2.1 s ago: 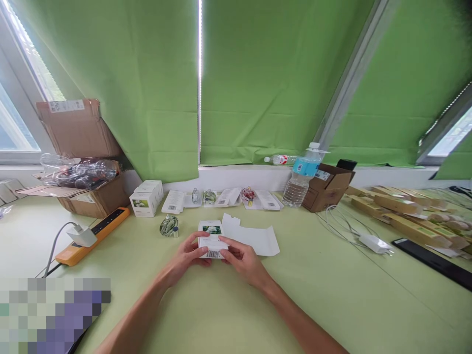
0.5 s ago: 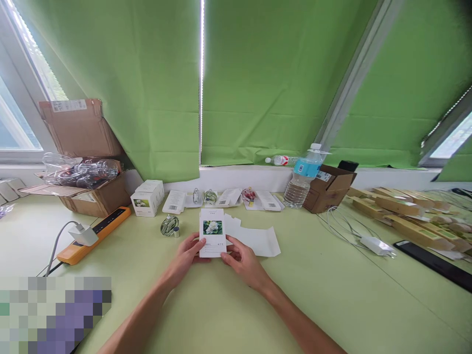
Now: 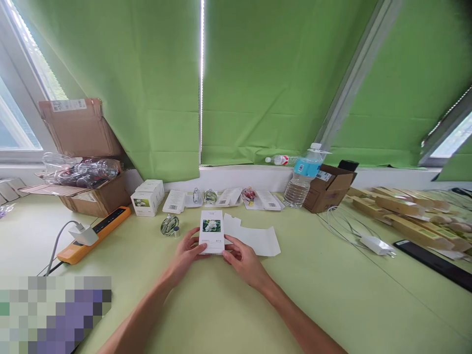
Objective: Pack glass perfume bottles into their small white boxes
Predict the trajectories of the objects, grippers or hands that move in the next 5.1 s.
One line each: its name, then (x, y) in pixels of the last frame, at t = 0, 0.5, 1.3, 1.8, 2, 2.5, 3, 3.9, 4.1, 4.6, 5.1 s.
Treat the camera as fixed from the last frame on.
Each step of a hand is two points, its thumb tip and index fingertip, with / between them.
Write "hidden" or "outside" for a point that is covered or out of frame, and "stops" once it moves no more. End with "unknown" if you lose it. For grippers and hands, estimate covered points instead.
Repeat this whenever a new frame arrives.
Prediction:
small white perfume box with flower picture: (212, 233) (211, 234) (209, 234) (206, 233) (206, 233) (204, 233) (199, 233) (193, 230) stops
white foldable cardboard insert: (252, 239) (252, 239) (252, 239) (250, 238) (250, 238) (250, 238) (251, 239) (243, 239) (242, 239) (238, 240) (235, 242)
left hand: (208, 242)/(202, 228) (206, 239)/(200, 227) (208, 239)/(201, 228) (207, 243)/(198, 229) (207, 245)/(198, 230) (209, 248)/(202, 229) (209, 253)/(207, 237) (213, 255)/(209, 236) (214, 258)/(212, 241) (213, 258)/(212, 241) (218, 257)/(212, 229)
right hand: (224, 252)/(222, 236) (227, 247)/(226, 236) (235, 238)/(230, 240) (233, 244)/(228, 243) (233, 245)/(227, 244) (231, 251)/(225, 244) (231, 253)/(226, 244) (235, 257)/(226, 254) (232, 255)/(227, 244) (234, 257)/(227, 247) (229, 258)/(227, 260)

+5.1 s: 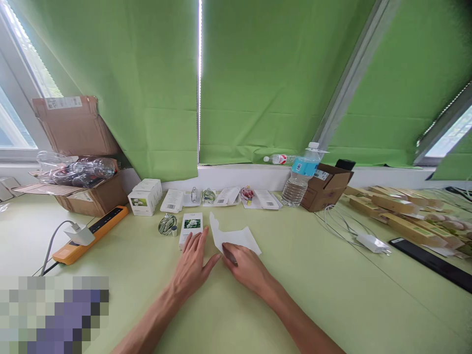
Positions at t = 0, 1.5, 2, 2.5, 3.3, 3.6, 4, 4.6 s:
white foldable cardboard insert: (233, 241) (219, 247) stops
left hand: (216, 256)/(210, 228) (207, 250)/(208, 238) (221, 266)/(212, 243) (223, 273)/(216, 246) (223, 270)/(216, 246) (222, 268)/(216, 246) stops

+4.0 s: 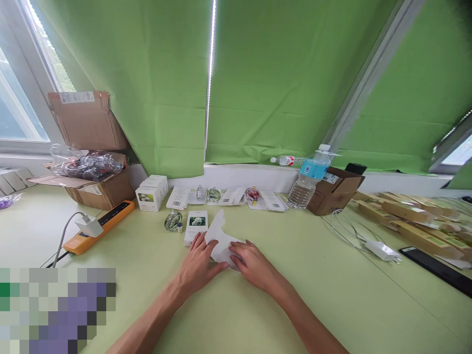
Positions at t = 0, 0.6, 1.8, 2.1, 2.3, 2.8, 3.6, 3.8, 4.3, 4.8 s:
white foldable cardboard insert: (225, 246) (225, 246) (225, 245) (225, 245) (225, 245) (224, 245) (227, 244) (227, 245) (228, 250) (234, 252)
left hand: (226, 265)/(221, 245) (226, 264)/(221, 245) (227, 264)/(222, 245) (228, 264)/(222, 245) (228, 264)/(222, 245) (227, 263)/(222, 244) (223, 259)/(222, 245) (223, 258)/(222, 242) (223, 257)/(217, 230) (222, 256)/(223, 247)
right hand: (233, 257)/(226, 253) (233, 257)/(227, 256) (232, 259)/(227, 257) (232, 260)/(227, 256) (233, 259)/(226, 256) (233, 259)/(227, 255) (238, 252)/(230, 250) (238, 252)/(230, 252) (236, 255)/(228, 257) (255, 243)/(252, 249)

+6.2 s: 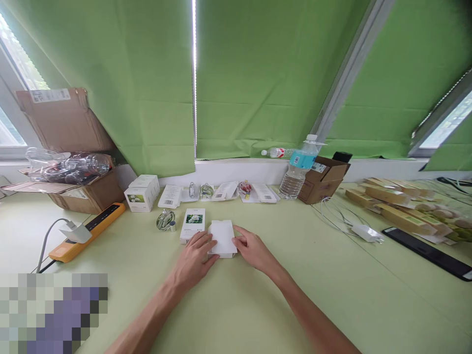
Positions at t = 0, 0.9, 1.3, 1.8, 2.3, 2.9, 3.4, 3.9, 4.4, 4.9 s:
small white perfume box with flower picture: (193, 224) (193, 224) (193, 224) (193, 224) (193, 224) (193, 224) (195, 225) (198, 230) (198, 233) (205, 227)
white foldable cardboard insert: (222, 239) (218, 239) (218, 239) (218, 238) (219, 238) (222, 238) (233, 232) (234, 230) (233, 225) (233, 225)
left hand: (216, 256)/(219, 244) (216, 255)/(218, 242) (216, 254)/(217, 243) (216, 255)/(217, 243) (216, 254)/(216, 242) (209, 244)/(207, 231) (203, 243)/(197, 230) (199, 241)/(200, 232) (202, 245)/(194, 230) (206, 241)/(197, 220)
right hand: (235, 240)/(231, 228) (230, 242)/(227, 229) (230, 244)/(227, 230) (231, 244)/(228, 229) (231, 244)/(227, 232) (234, 241)/(230, 232) (247, 235)/(241, 227) (246, 228)/(242, 219) (246, 225)/(240, 220) (231, 239)/(224, 235)

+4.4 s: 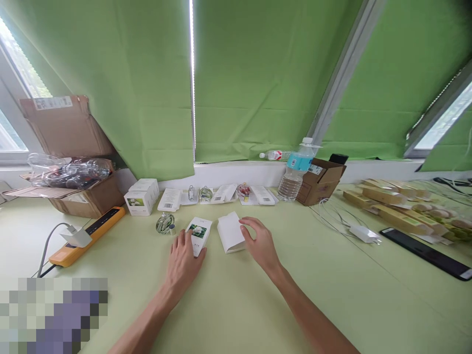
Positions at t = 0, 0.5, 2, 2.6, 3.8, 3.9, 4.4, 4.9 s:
small white perfume box with flower picture: (197, 236) (204, 229) (211, 240) (213, 241) (215, 245) stops
left hand: (201, 248)/(193, 233) (204, 243)/(196, 222) (212, 249)/(210, 234) (214, 249)/(211, 239) (213, 251)/(206, 228) stops
right hand: (244, 227)/(238, 222) (229, 241)/(222, 237) (224, 247)/(220, 247) (224, 243)/(223, 245) (225, 242)/(226, 245) (226, 241)/(225, 245) (227, 240)/(226, 246) (229, 238)/(231, 251)

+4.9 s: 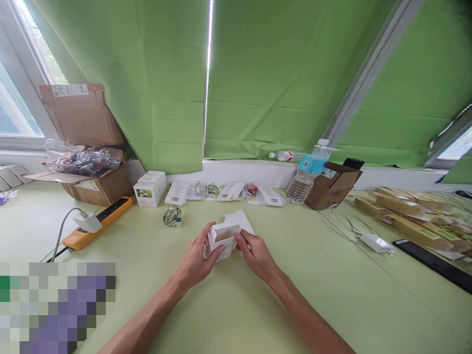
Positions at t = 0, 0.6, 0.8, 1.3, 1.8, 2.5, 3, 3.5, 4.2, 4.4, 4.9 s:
left hand: (221, 247)/(215, 225) (221, 247)/(215, 224) (221, 247)/(215, 224) (220, 247)/(215, 225) (221, 247)/(215, 225) (221, 247)/(215, 225) (221, 247)/(216, 225) (220, 247)/(215, 226) (222, 247)/(213, 222) (222, 246)/(210, 220) (222, 244)/(208, 218)
right hand: (238, 236)/(238, 249) (238, 236)/(235, 248) (237, 235)/(236, 248) (238, 236)/(236, 248) (237, 236)/(237, 249) (237, 236)/(237, 249) (237, 236)/(236, 249) (237, 236)/(237, 249) (236, 237)/(237, 250) (231, 241)/(231, 248) (232, 239)/(229, 243)

